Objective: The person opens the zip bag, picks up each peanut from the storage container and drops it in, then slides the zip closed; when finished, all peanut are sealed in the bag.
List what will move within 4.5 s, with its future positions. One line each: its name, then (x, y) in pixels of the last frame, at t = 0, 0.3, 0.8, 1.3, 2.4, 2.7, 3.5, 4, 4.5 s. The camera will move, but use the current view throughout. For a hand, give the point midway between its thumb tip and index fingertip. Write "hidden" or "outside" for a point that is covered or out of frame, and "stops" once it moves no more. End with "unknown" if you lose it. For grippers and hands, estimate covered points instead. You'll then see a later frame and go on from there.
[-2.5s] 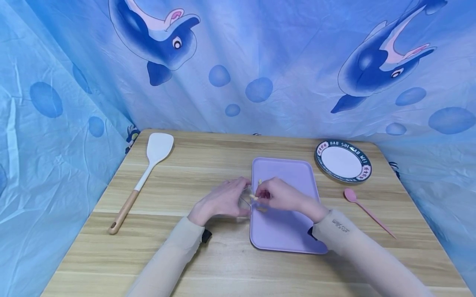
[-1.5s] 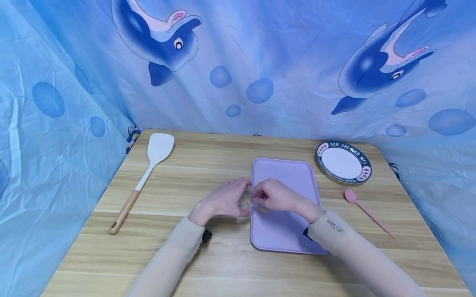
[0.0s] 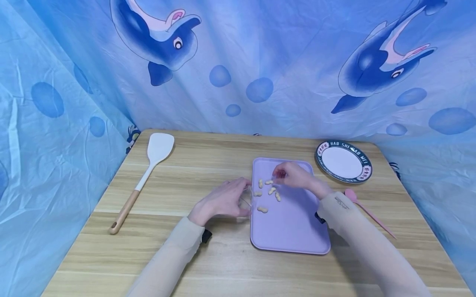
peanut in shell: (269, 182) (269, 182) (269, 182) (269, 180) (260, 190) (255, 197) hidden hidden hidden
right hand: (270, 181) (270, 183) (268, 184) (268, 183) (260, 193) (255, 199) (251, 202) (255, 197) (269, 188)

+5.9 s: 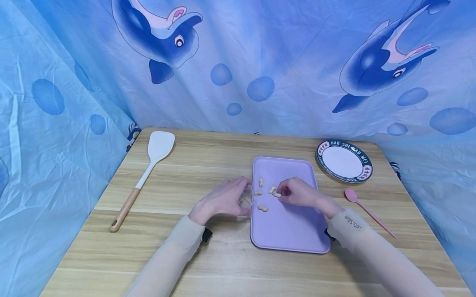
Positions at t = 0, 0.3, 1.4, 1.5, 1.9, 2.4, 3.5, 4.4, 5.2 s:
peanut in shell: (277, 195) (277, 195) (275, 187) (273, 188) (261, 191) (253, 198) hidden hidden hidden
right hand: (275, 199) (275, 199) (273, 191) (271, 191) (261, 194) (252, 202) (255, 197) (268, 188) (269, 192)

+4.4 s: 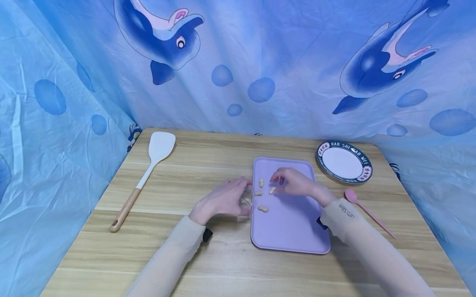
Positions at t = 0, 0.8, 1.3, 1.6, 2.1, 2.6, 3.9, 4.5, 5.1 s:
peanut in shell: (272, 191) (272, 191) (271, 187) (271, 186) (262, 191) (253, 197) hidden hidden hidden
right hand: (269, 189) (270, 192) (270, 191) (268, 189) (260, 193) (251, 201) (251, 198) (262, 185) (261, 183)

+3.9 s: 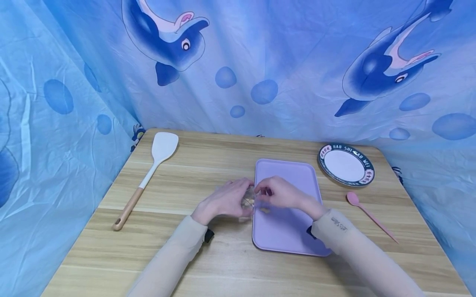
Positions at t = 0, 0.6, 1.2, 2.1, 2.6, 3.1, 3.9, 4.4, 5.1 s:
peanut in shell: (263, 184) (263, 184) (263, 184) (264, 184) (265, 180) (259, 186) (253, 195) hidden hidden
right hand: (253, 198) (264, 186) (263, 184) (260, 187) (262, 182) (255, 189) (249, 198) (250, 198) (258, 190)

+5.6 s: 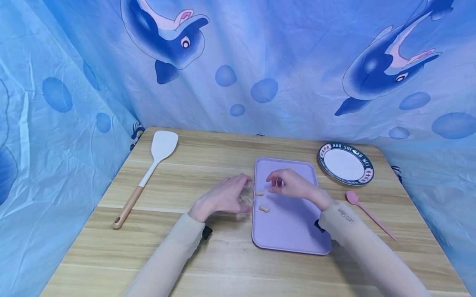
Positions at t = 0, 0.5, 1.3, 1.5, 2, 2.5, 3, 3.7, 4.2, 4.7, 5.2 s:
peanut in shell: (260, 193) (260, 193) (259, 194) (262, 190) (266, 184) (260, 188) (254, 194) hidden hidden hidden hidden
right hand: (265, 188) (259, 195) (258, 197) (260, 194) (265, 189) (260, 191) (254, 197) (254, 197) (258, 195) (266, 198) (265, 210)

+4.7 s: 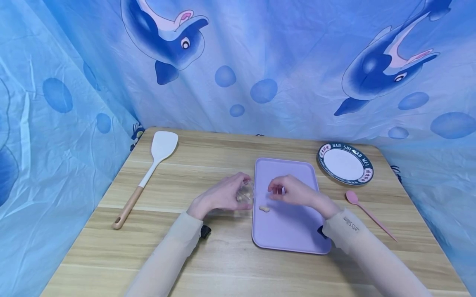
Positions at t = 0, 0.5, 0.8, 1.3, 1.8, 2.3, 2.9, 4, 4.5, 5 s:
clear zip bag: (244, 195) (244, 195) (244, 195) (244, 195) (244, 195) (244, 195) (243, 195) (242, 187) stops
peanut in shell: (264, 209) (264, 209) (264, 208) (265, 205) (265, 193) (258, 189) (248, 196) hidden hidden hidden
left hand: (247, 195) (246, 195) (246, 195) (247, 195) (247, 195) (247, 195) (247, 196) (244, 185) stops
right hand: (266, 197) (265, 209) (262, 213) (262, 210) (265, 197) (257, 193) (247, 197) (251, 192) (242, 196) (245, 194)

